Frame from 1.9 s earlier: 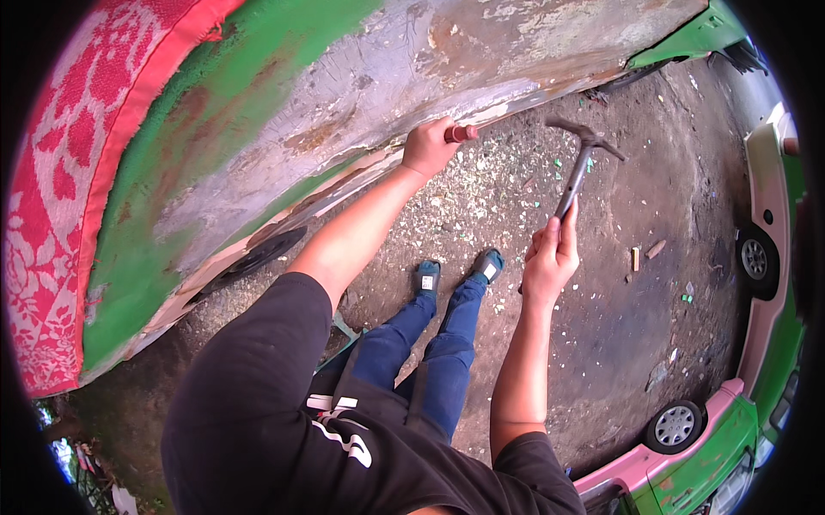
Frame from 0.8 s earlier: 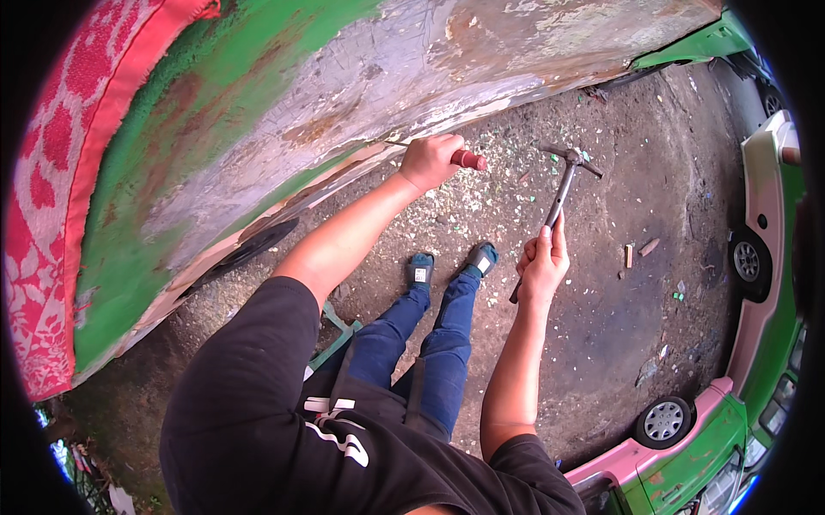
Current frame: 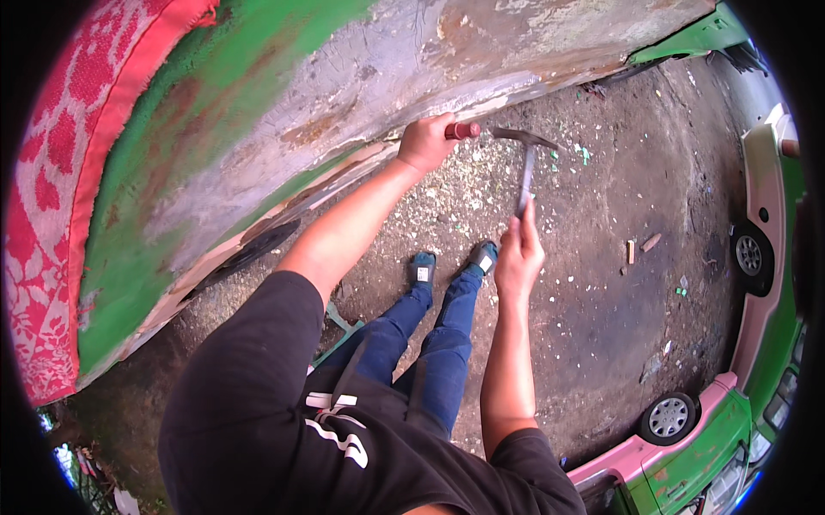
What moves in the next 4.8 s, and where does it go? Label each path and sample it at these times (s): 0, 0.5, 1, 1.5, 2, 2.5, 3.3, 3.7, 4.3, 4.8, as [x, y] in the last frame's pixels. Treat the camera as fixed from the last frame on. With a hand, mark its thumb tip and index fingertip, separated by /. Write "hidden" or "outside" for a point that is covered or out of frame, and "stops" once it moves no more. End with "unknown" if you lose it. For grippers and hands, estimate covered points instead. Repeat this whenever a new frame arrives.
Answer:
metal hammer: [527, 178] [520, 154] [570, 190] [535, 206] [552, 195] [535, 220] [511, 226] [523, 221] [493, 197] [538, 224]
red-handled screwdriver: [446, 131] [443, 121] [449, 158] [442, 159] [438, 142] [433, 179] [425, 172] [433, 166] [433, 146] [428, 171]
left hand: [465, 130]/[450, 131] [465, 119]/[446, 121] [466, 154]/[456, 154] [461, 153]/[448, 155] [457, 140]/[442, 140] [452, 178]/[439, 176] [441, 167]/[426, 170] [447, 161]/[434, 163] [451, 150]/[436, 147] [442, 169]/[428, 170]
right hand: [513, 221]/[531, 197] [510, 196]/[525, 171] [548, 230]/[566, 206] [519, 253]/[534, 229] [530, 244]/[554, 217] [516, 266]/[535, 241] [501, 271]/[516, 247] [519, 271]/[537, 242] [501, 246]/[514, 215] [521, 272]/[546, 246]

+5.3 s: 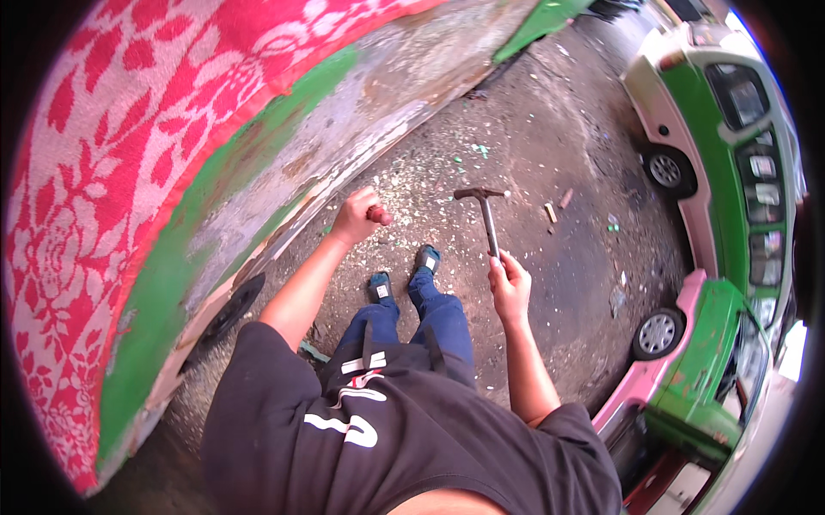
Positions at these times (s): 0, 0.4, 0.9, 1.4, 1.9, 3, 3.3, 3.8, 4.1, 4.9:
metal hammer: [490, 225] [522, 247] [519, 262] [509, 244] [496, 218] [590, 161] [589, 114] [587, 80] [593, 71] [580, 72]
red-handled screwdriver: [373, 212] [384, 229] [389, 249] [371, 237] [363, 198] [476, 129] [484, 88] [505, 76] [516, 76] [501, 82]
left hand: [383, 210]/[374, 208] [400, 231]/[388, 230] [400, 256]/[391, 253] [385, 247]/[377, 237] [375, 210]/[371, 200] [490, 139]/[483, 126] [497, 95]/[491, 89] [512, 80]/[512, 74] [519, 77]/[522, 74] [502, 85]/[505, 77]
right hand: [492, 259]/[491, 251] [522, 290]/[523, 280] [519, 300]/[524, 286] [504, 273]/[514, 287] [495, 248]/[506, 261] [592, 181]/[596, 191] [591, 132]/[595, 142] [595, 95]/[597, 101] [603, 85]/[607, 90] [594, 83]/[601, 89]

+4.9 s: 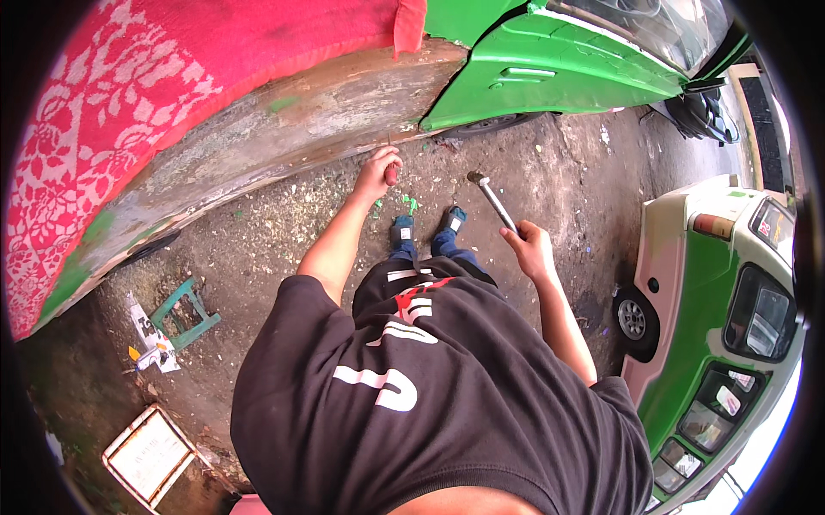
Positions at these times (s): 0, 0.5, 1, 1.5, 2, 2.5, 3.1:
metal hammer: [495, 203] [492, 194] [462, 187] [438, 172] [453, 190] [423, 180] [430, 176]
left hand: [391, 170]/[398, 162] [395, 164]/[402, 155] [400, 158]/[404, 149] [387, 155]/[390, 151] [390, 160]/[396, 151] [390, 155]/[392, 146] [387, 155]/[388, 149]
right hand: [501, 229]/[515, 240] [501, 220]/[514, 230] [478, 210]/[483, 211] [453, 201]/[448, 179] [470, 216]/[467, 195] [451, 205]/[440, 182] [456, 199]/[447, 179]

